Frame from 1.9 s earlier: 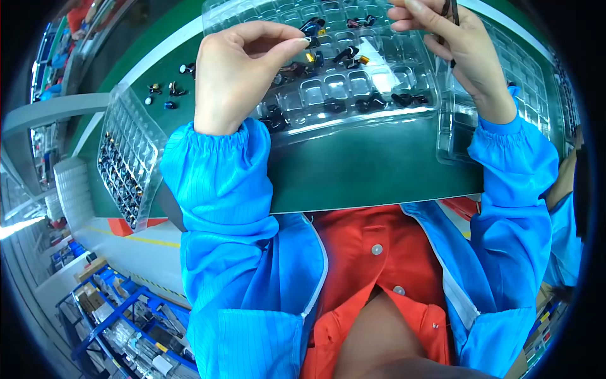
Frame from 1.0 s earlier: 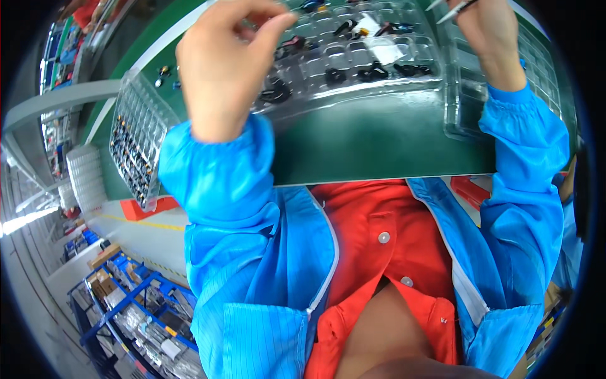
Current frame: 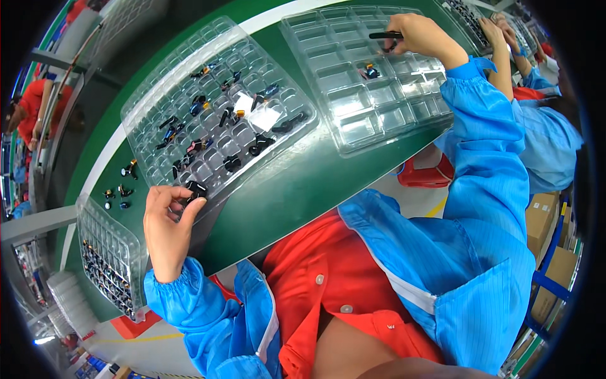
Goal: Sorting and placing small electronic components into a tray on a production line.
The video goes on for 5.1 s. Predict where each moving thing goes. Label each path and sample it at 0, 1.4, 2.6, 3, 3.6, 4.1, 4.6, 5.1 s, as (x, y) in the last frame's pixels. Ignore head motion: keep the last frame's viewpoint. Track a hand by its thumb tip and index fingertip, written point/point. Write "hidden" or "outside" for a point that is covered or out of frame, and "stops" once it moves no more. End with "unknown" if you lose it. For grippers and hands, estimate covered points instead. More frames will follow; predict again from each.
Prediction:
black tweezers with white tips: (386, 36) (317, 15) (299, 33) (306, 72) (298, 51) (302, 41) (307, 48) (312, 55)
black earbud assembly with white disc: (390, 48) (273, 76) (266, 92) (257, 92) (261, 93) (263, 106) (263, 112) (261, 90)
left hand: (198, 205)/(186, 196) (256, 90)/(239, 63) (257, 97)/(253, 77) (236, 90)/(237, 76) (244, 89)/(234, 80) (248, 91)/(240, 69) (242, 124)/(244, 79) (278, 114)/(241, 71)
right hand: (398, 52)/(392, 42) (278, 63)/(261, 57) (261, 84)/(246, 57) (281, 99)/(263, 80) (274, 104)/(260, 71) (281, 117)/(270, 84) (292, 117)/(270, 91) (282, 91)/(270, 71)

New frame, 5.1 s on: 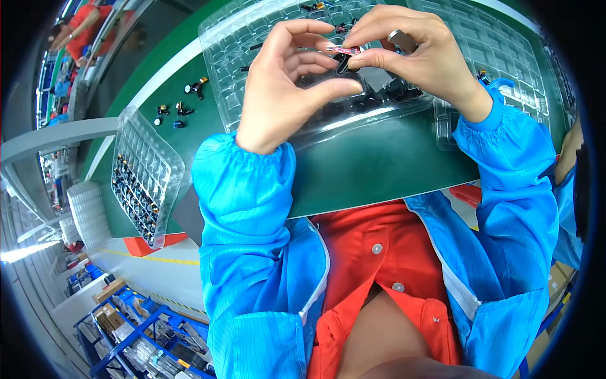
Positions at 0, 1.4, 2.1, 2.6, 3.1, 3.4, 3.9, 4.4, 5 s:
black tweezers with white tips: (401, 42) (398, 41) (413, 10) (423, 1) (473, 41) (491, 60) (450, 62) (458, 59) (497, 36)
black earbud assembly with white disc: (344, 54) (343, 48) (351, 45) (231, 90) (237, 149) (223, 111) stops
black earbud assembly with blue disc: (483, 77) (483, 77) (483, 77) (483, 77) (483, 77) (483, 77) (460, 75) (465, 73) (472, 54)
left hand: (354, 80)/(328, 31) (331, 47)/(309, 30) (347, 58)/(330, 33) (220, 97)/(214, 92) (256, 127)/(260, 112) (266, 138)/(277, 122) (271, 136)/(276, 118) (281, 130)/(287, 116) (330, 74)/(329, 45)
right hand: (364, 63)/(358, 42) (368, 45)/(355, 25) (363, 42)/(356, 19) (373, 10)/(368, 10) outside (487, 82)/(485, 72) (466, 79)/(469, 70) (469, 77)/(472, 70) (477, 53)/(485, 51)

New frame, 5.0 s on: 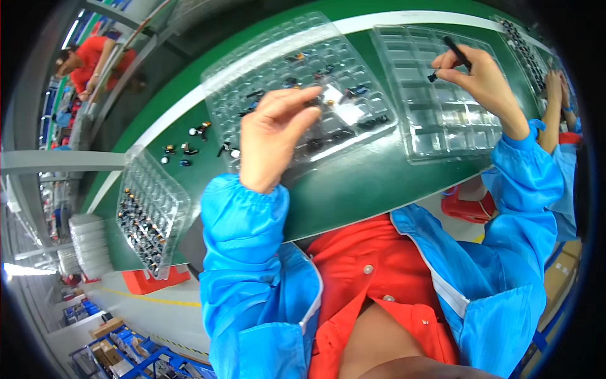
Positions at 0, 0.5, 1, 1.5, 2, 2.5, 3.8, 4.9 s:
black tweezers with white tips: (457, 53) (363, 40) (368, 46) (359, 51) (347, 89) (370, 70) (365, 71) (354, 101)
black earbud assembly with blue disc: (434, 77) (326, 80) (309, 88) (317, 101) (310, 108) (299, 105) (293, 101) (293, 96)
left hand: (315, 116)/(313, 91) (304, 96)/(296, 77) (302, 96)/(294, 74) (309, 103)/(307, 86) (306, 101)/(297, 86) (296, 90)/(294, 78) (322, 105)/(298, 72) (301, 92)/(286, 79)
right hand: (441, 74)/(448, 71) (331, 83)/(320, 69) (331, 82)/(320, 73) (327, 96)/(332, 82) (321, 112)/(330, 94) (325, 103)/(314, 84) (325, 93)/(316, 81) (321, 88)/(301, 76)

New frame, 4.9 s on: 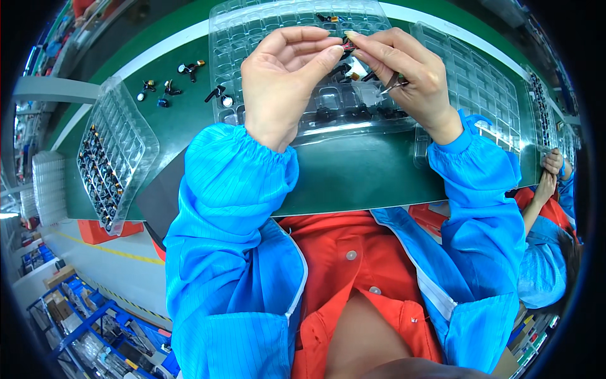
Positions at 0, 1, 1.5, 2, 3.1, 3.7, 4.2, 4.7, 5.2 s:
black tweezers with white tips: (394, 83) (504, 125) (487, 164) (511, 194) (451, 61) (409, 52) (416, 23) (482, 51) (500, 68)
clear small-pocket tray of earbud parts: (308, 71) (308, 71) (308, 71) (308, 71) (308, 71) (314, 62) (329, 58) (415, 61) (416, 59)
clear large-pocket tray: (473, 95) (473, 95) (470, 109) (493, 103) outside hidden hidden hidden hidden
black earbud assembly with blue disc: (347, 49) (246, 61) hidden hidden hidden hidden hidden hidden hidden
left hand: (339, 53)/(323, 33) (237, 63)/(233, 57) (203, 74)/(199, 65) (347, 153)/(389, 120) outside (188, 86)/(179, 68) (218, 164)/(200, 137) (217, 173)/(211, 140) (345, 86)/(365, 64)
right hand: (360, 57)/(346, 35) (472, 131)/(468, 101) (475, 173)/(483, 143) (502, 172)/(509, 169) (431, 41)/(428, 34) (393, 55)/(400, 58) (408, 31)/(418, 43) (475, 53)/(483, 70) (486, 56)/(483, 64)

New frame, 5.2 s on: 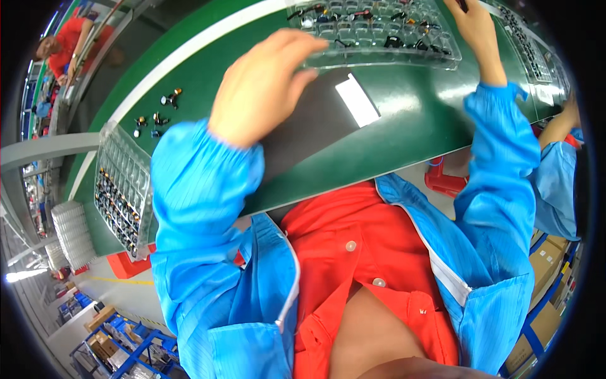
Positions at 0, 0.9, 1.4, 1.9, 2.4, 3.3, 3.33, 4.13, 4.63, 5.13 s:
black tweezers with white tips: (462, 5) (397, 89) (401, 84) (402, 73) (411, 65) (391, 70) (391, 70) (389, 81) stops
clear small-pocket tray of earbud parts: (377, 24) (370, 39) stops
dark blue earbud assembly with gold tab: hidden (333, 54) (302, 73) (325, 82) (334, 86) (321, 83) (321, 82) (323, 79) (327, 75) (329, 73)
left hand: (306, 73)/(316, 47) (317, 56)/(313, 41) (311, 76)/(295, 62) (340, 90)/(315, 69) (343, 93)/(324, 74) (339, 87)/(316, 83) (339, 87)/(315, 83) (332, 83)/(323, 82) (333, 85)/(319, 85) (336, 81)/(322, 79)
right hand: outside/(445, 6) (364, 85)/(365, 75) (363, 79)/(368, 71) (378, 66)/(375, 66) (407, 54)/(387, 55) (367, 62)/(357, 59) (364, 64)/(356, 60) (346, 78)/(352, 65) (352, 80)/(356, 67) (360, 75)/(364, 62)

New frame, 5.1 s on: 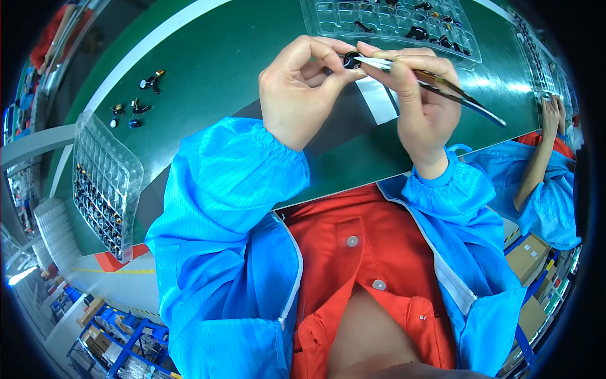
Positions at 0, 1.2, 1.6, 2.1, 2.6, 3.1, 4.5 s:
black tweezers with white tips: (431, 82) (384, 53) (404, 58) (412, 61) (411, 62) (407, 60) (406, 84)
dark blue earbud assembly with gold tab: (350, 61) (117, 202) hidden hidden hidden hidden hidden
earbud assembly with silver disc and gold tab: hidden hidden hidden outside (281, 18) (324, 61) (336, 72)
left hand: (357, 71)/(343, 66) (111, 203)/(107, 196) (320, 10)/outside outside (278, 11)/outside (336, 68)/(321, 53) (347, 80)/(328, 78)
right hand: (393, 70)/(399, 56) (371, 47)/(360, 47) (356, 58)/(368, 52) (368, 59)/(378, 55) (368, 56)/(374, 52) (371, 54)/(372, 49) (362, 76)/(364, 63)

